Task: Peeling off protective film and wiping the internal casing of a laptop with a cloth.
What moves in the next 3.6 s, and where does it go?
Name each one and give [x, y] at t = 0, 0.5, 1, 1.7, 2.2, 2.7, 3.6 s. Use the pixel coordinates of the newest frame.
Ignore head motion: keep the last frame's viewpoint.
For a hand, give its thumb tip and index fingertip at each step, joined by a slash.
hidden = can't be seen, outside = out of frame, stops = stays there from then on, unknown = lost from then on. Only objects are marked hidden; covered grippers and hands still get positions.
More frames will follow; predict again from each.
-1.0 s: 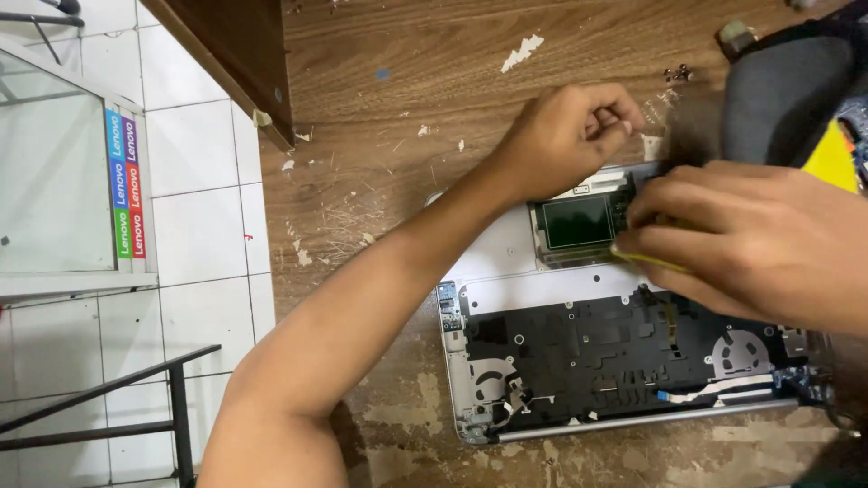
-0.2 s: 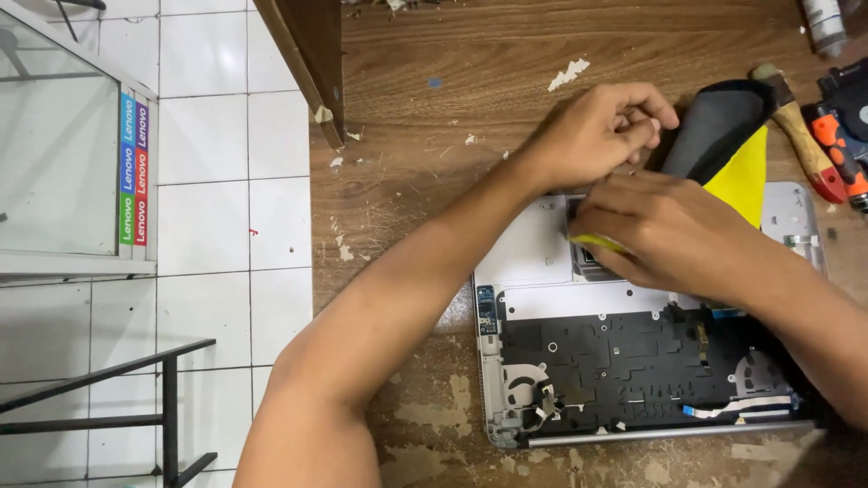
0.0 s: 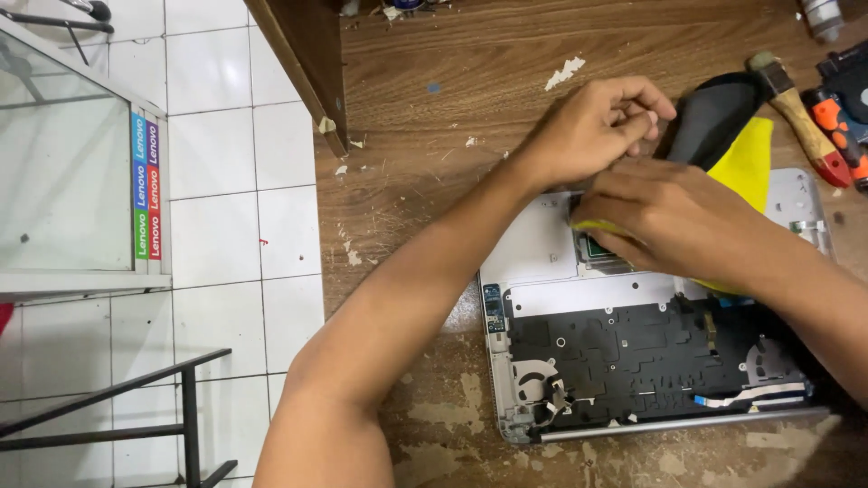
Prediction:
yellow and grey cloth: [728, 163] [723, 171] [752, 174] [748, 171] [786, 190] [816, 177] [809, 164]
left hand: [650, 120]/[671, 120] [652, 117]/[672, 117] [649, 121]/[668, 115] [651, 126]/[672, 122] [645, 129]/[666, 126] [646, 140]/[667, 139] [613, 109]/[629, 95]
right hand: [595, 232]/[575, 222] [604, 258]/[587, 242] [611, 232]/[609, 218] [611, 240]/[597, 225] [658, 221]/[645, 213] [660, 222]/[651, 212] [648, 211]/[653, 203]

